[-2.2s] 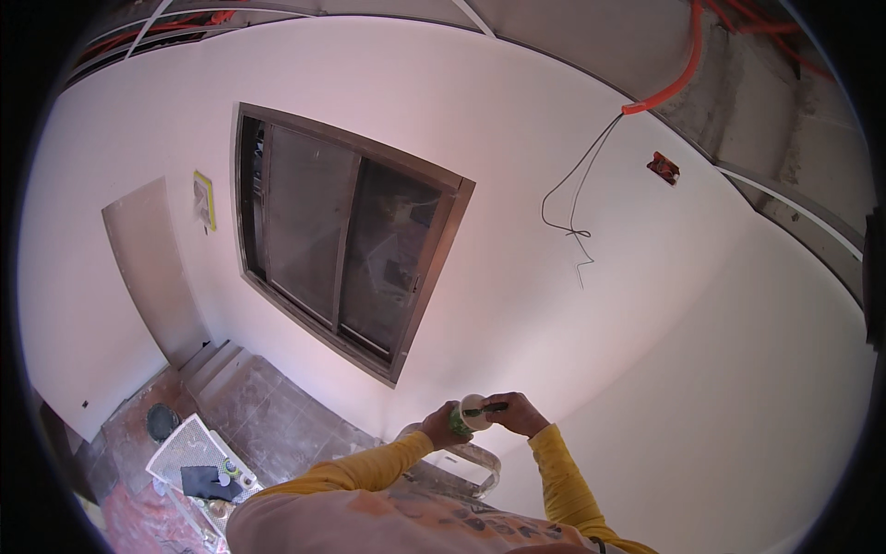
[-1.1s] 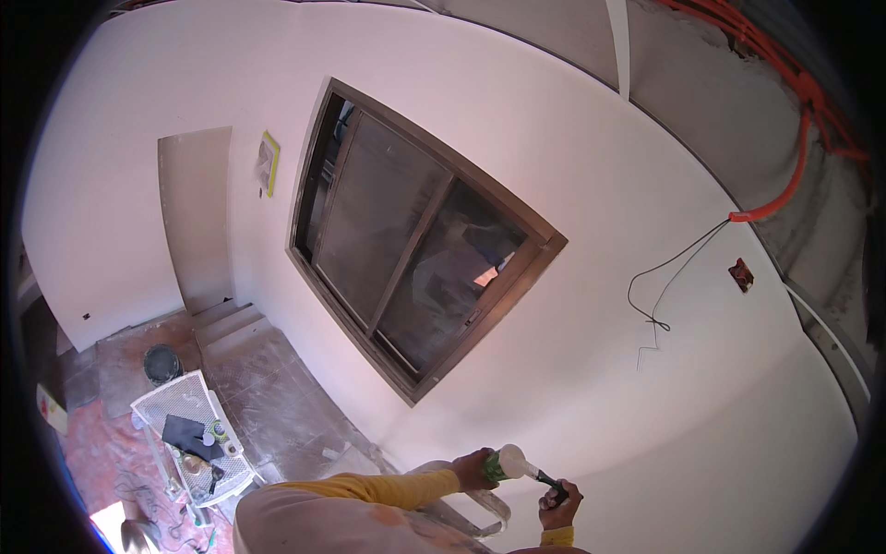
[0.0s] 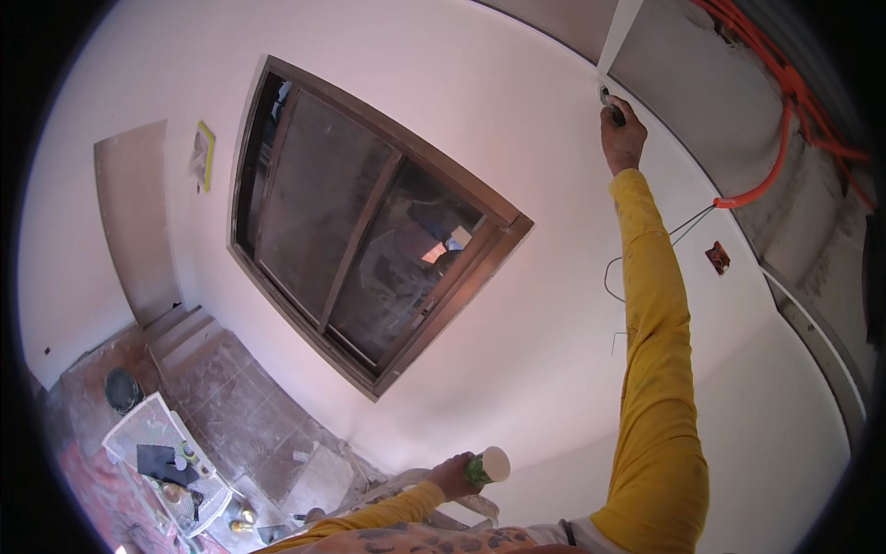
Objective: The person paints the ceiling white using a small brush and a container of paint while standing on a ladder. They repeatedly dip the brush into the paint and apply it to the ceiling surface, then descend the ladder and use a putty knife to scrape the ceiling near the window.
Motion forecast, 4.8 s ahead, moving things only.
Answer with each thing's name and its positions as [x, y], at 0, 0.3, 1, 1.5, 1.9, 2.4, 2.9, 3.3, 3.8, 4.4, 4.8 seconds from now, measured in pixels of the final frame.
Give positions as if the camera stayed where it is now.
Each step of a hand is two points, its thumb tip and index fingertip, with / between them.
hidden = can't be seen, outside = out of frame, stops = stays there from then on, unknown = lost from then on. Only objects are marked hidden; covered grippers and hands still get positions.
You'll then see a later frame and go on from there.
small green-handled paintbrush: [608, 100] [626, 112] [610, 93] [647, 128] [607, 88] [612, 92] [629, 103] [635, 125] [609, 99] [612, 94] [627, 104]
right hand: [604, 106]/[607, 95] [622, 109]/[624, 105] [614, 95]/[616, 92] [650, 121]/[653, 120] [616, 96]/[616, 95] [621, 92]/[620, 93] [643, 102]/[645, 104] [651, 121]/[652, 127] [606, 103]/[611, 94] [615, 101]/[619, 90] [634, 113]/[636, 101]

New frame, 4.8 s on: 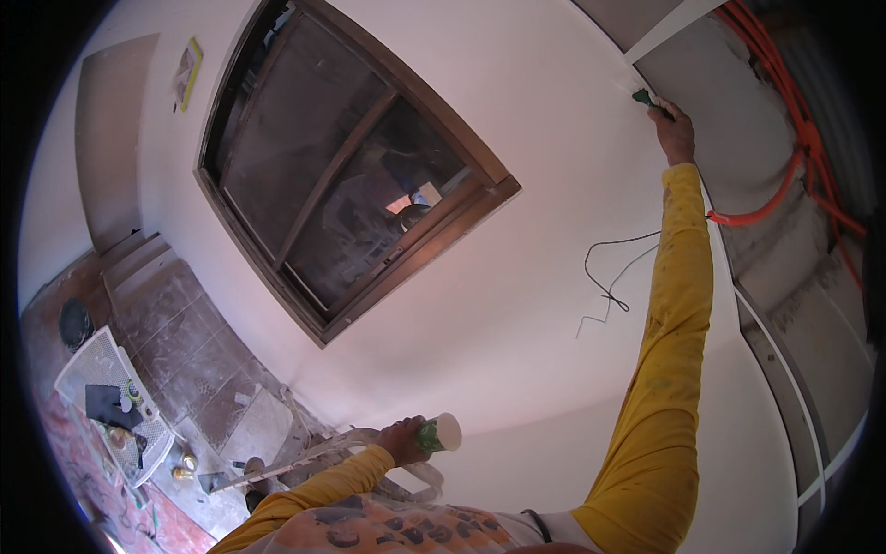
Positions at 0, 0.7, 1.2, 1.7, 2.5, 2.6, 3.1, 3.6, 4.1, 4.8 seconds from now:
small green-handled paintbrush: [645, 98] [632, 79] [658, 116] [660, 122] [675, 145] [679, 165] [666, 151] [633, 128] [555, 117] [583, 64]
right hand: [650, 108]/[654, 98] [634, 91]/[640, 83] [663, 127]/[669, 122] [669, 126]/[669, 120] [677, 152]/[680, 147] [683, 151]/[687, 148] [665, 129]/[672, 126] [665, 117]/[654, 122] [590, 75]/[582, 89] [628, 60]/[628, 57]

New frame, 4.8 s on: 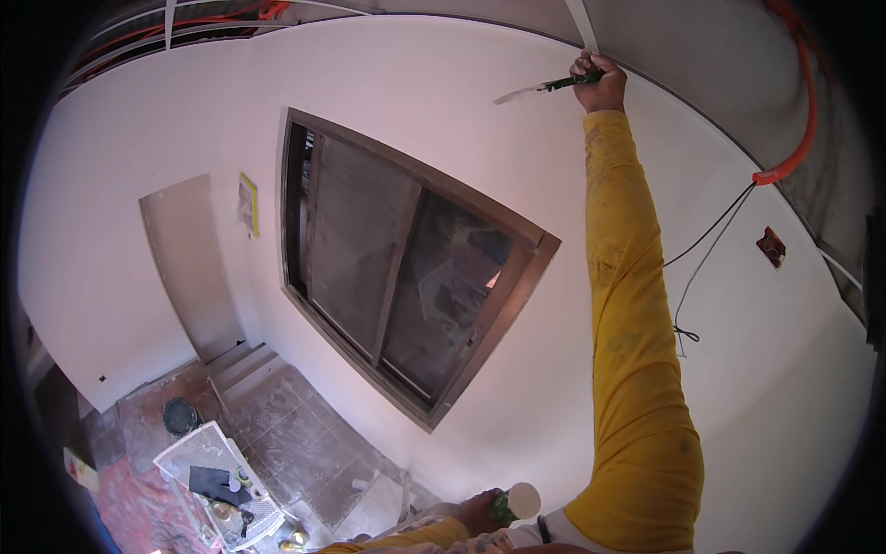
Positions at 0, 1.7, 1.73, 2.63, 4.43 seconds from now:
small green-handled paintbrush: [556, 84] [587, 513] [582, 515] [505, 510] outside
green and orange paper paint cup: [516, 504] [509, 506] [509, 506] [492, 496] [330, 546]
left hand: [511, 522]/[503, 496] [507, 527]/[497, 492] [507, 528]/[498, 492] [498, 518]/[479, 479] outside/[306, 535]
right hand: [592, 55]/[592, 52] [631, 502]/[625, 504] [621, 504]/[616, 507] [586, 514]/[589, 519] [508, 490]/[516, 478]

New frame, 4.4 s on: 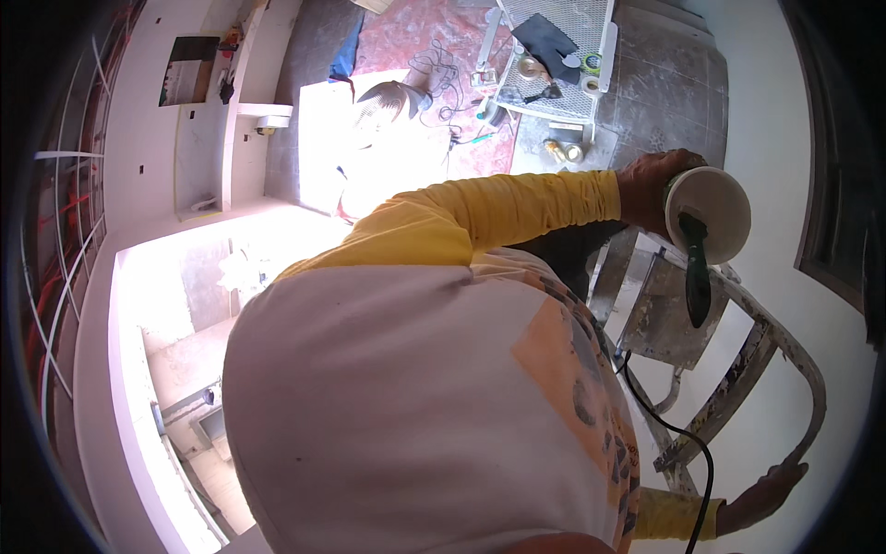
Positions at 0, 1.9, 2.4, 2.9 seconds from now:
small green-handled paintbrush: [695, 256] [523, 190] [500, 144] [520, 113]
green and orange paper paint cup: [702, 215] [525, 173] [500, 132] [517, 101]
paint-spattered metal stepladder: [671, 316] [671, 316] [671, 316] [695, 298]
left hand: [679, 247]/[701, 164] [517, 195]/[527, 169] [502, 157]/[506, 130] [520, 127]/[519, 94]

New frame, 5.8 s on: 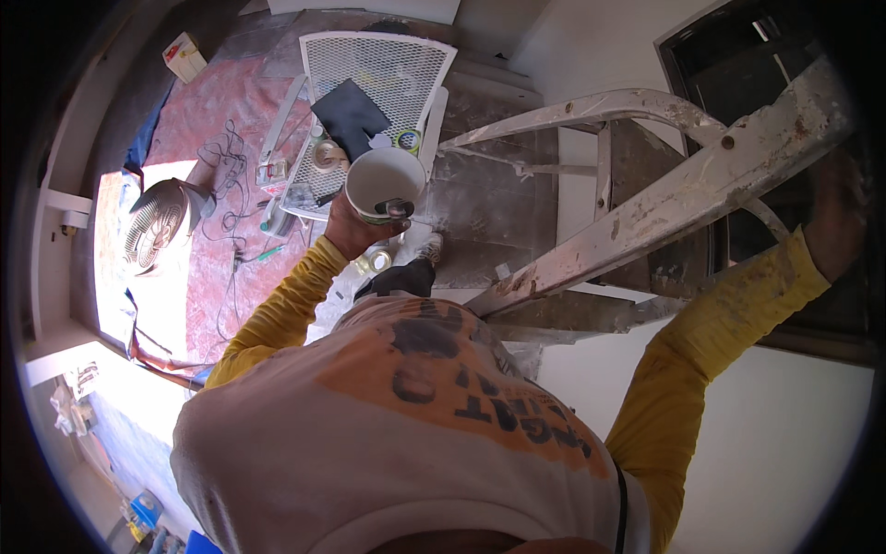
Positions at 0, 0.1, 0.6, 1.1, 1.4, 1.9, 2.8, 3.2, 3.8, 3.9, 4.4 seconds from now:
small green-handled paintbrush: [395, 209] [424, 202] [429, 186] [509, 252] [473, 199] [447, 120] [674, 57] [670, 54] [678, 61] stops
green and orange paper paint cup: [383, 190] [408, 184] [396, 175] [452, 240] [428, 193] [414, 124] [639, 58] [632, 53] [638, 62] stops
paint-spattered metal stepladder: [651, 208] [647, 200] [624, 111] [618, 90] [620, 98] [618, 90] [629, 90] stops
left hand: [405, 226]/[393, 186] [427, 224]/[417, 188] [428, 219]/[405, 181] [476, 257]/[442, 231] [451, 214]/[419, 189] [440, 161]/[412, 127] [638, 87]/[617, 48] [628, 83]/[602, 41] [397, 320]/[386, 306] [388, 343]/[376, 334] [381, 307]/[367, 298]

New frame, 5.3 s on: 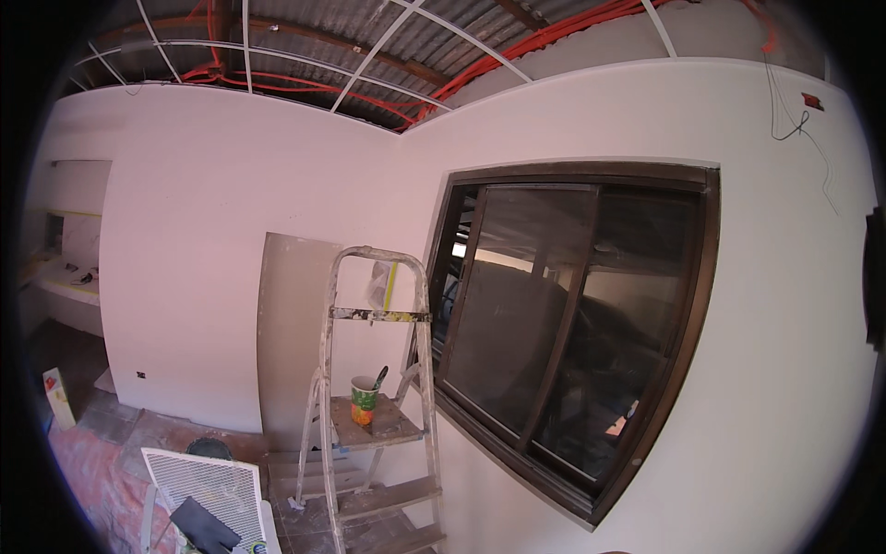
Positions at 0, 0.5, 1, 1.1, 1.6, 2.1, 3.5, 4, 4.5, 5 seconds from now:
right hand: outside outside outside outside outside [406, 443]/[408, 417] [391, 444]/[388, 416] [402, 437]/[395, 430] [417, 414]/[413, 406] outside

